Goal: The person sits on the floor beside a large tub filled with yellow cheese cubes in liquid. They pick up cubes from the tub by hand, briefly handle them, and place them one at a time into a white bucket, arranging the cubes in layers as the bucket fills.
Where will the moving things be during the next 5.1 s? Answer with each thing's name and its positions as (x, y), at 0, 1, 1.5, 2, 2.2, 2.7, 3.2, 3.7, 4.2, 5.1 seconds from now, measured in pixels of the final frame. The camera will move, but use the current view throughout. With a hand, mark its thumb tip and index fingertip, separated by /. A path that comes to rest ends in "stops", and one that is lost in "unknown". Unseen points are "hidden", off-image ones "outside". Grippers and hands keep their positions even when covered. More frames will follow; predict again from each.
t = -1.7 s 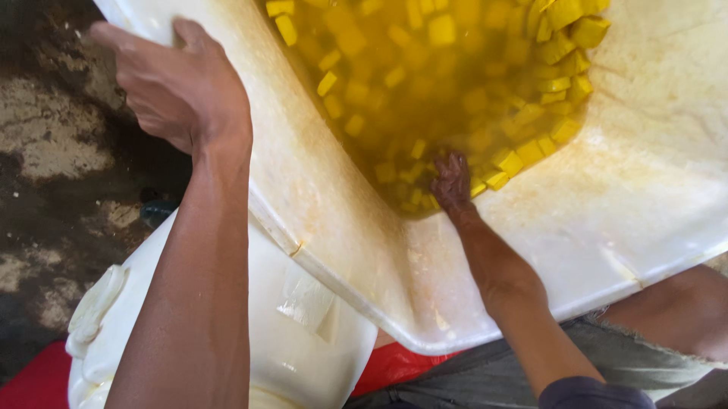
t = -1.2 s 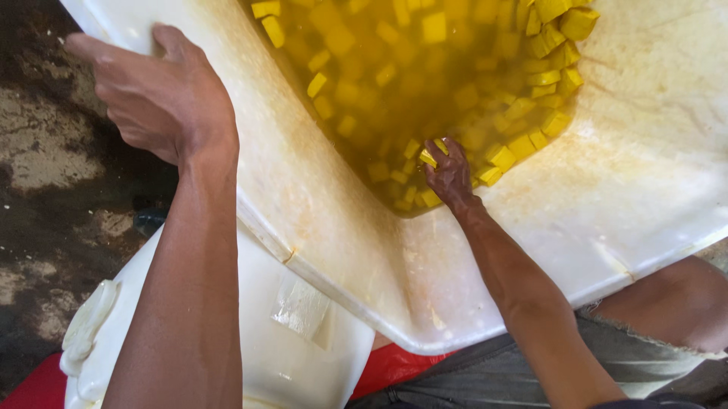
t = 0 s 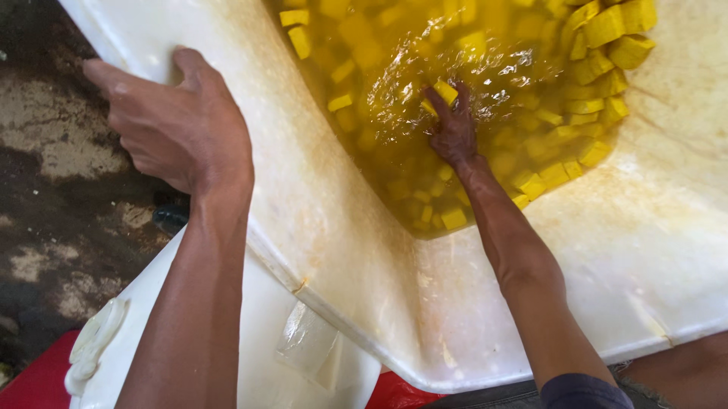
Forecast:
stack of yellow cubes: (440, 97) (432, 106) (431, 123) (417, 320) outside outside outside outside outside hidden
left hand: (176, 59)/(112, 64) (187, 52)/(140, 61) (192, 46)/(145, 53) (321, 327)/(322, 224) outside/(301, 374) outside outside outside outside outside
right hand: (438, 120)/(426, 86) (433, 132)/(421, 93) (419, 128)/(437, 98) (364, 361)/(429, 262) outside outside outside outside outside (279, 212)/(276, 162)

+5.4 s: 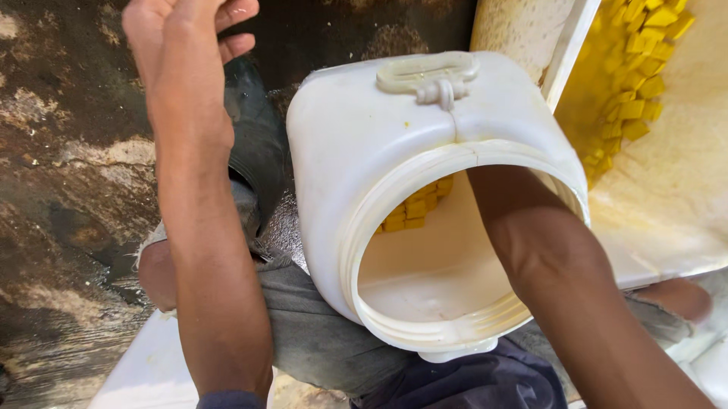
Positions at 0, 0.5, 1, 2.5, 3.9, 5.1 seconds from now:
left hand: outside outside outside (214, 43)/(203, 23) outside outside
right hand: (426, 115)/(439, 79) (426, 122)/(436, 94) (371, 144)/(368, 112) (452, 171)/(460, 144) (408, 68)/(417, 59) (358, 135)/(360, 129)

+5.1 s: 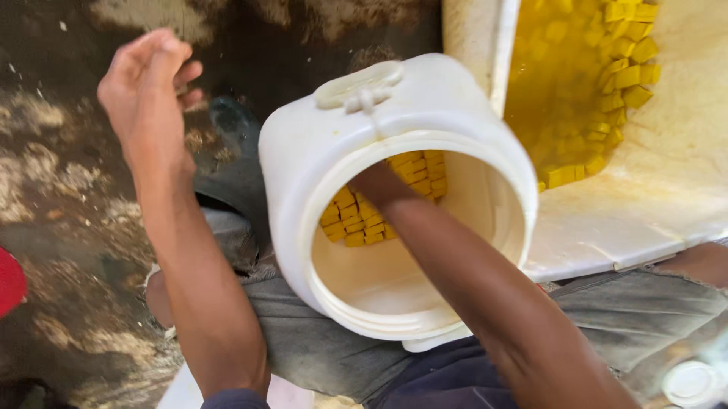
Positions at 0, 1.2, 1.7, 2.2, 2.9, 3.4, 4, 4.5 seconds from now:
stack of yellow cubes: hidden hidden hidden hidden outside (555, 23) (513, 44) (520, 51)
left hand: (172, 44)/(168, 33) outside outside outside outside outside outside outside
right hand: (333, 151)/(335, 145) (613, 32)/(628, 12) outside outside outside (539, 25)/(566, 4) (497, 56)/(524, 33) (515, 54)/(527, 48)

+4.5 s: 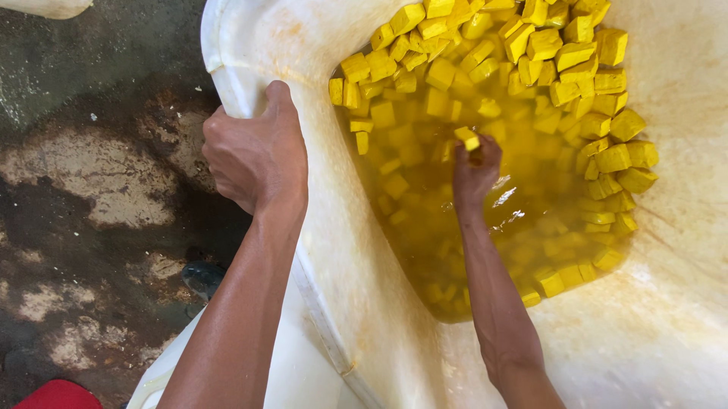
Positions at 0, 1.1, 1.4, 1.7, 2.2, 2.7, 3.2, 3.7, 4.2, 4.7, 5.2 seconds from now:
stack of yellow cubes: (468, 140) (445, 155) (441, 147) (418, 147) (434, 147) (417, 128) (406, 161) outside (346, 400) hidden hidden
left hand: (276, 90)/(257, 114) (274, 85)/(241, 107) (275, 85)/(243, 107) (274, 88)/(247, 109) (276, 83)/(263, 102) (278, 84)/(267, 103) (278, 74)/(275, 95) unknown
right hand: (463, 144)/(476, 134) (442, 175)/(431, 145) (432, 165)/(431, 133) (405, 166)/(413, 133) (417, 155)/(452, 124) (398, 146)/(421, 109) (414, 171)/(418, 127) outside outside/(324, 347) (414, 343)/(405, 308) (408, 339)/(402, 313)

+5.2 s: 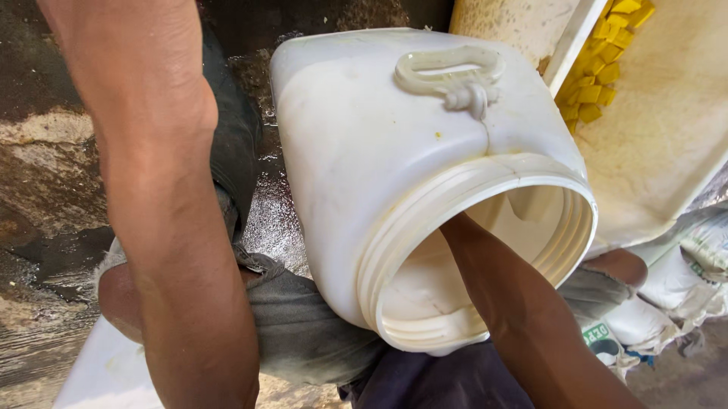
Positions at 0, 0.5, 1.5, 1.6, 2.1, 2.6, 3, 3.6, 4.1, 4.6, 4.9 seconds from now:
single yellow cube: hidden hidden hidden hidden hidden hidden (435, 132) (445, 103) (433, 71) (525, 75) (617, 4)
left hand: outside/(162, 8) outside outside outside outside outside outside outside outside outside outside
right hand: (410, 191)/(401, 172) (408, 185)/(402, 173) (468, 351)/(450, 324) (581, 303)/(554, 262) (452, 130)/(466, 119) (436, 137)/(451, 123) (433, 139)/(443, 124) (447, 113)/(448, 110) (426, 71)/(444, 52) (526, 89)/(520, 62) (610, 34)/outside

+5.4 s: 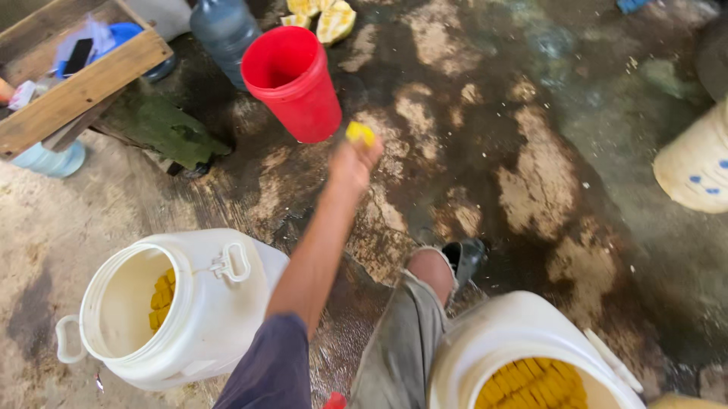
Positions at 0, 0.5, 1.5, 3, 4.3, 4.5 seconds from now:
left hand: (360, 128)/(366, 124) (519, 223)/(518, 218) outside outside stops
right hand: (630, 375)/(635, 368) outside outside outside outside outside

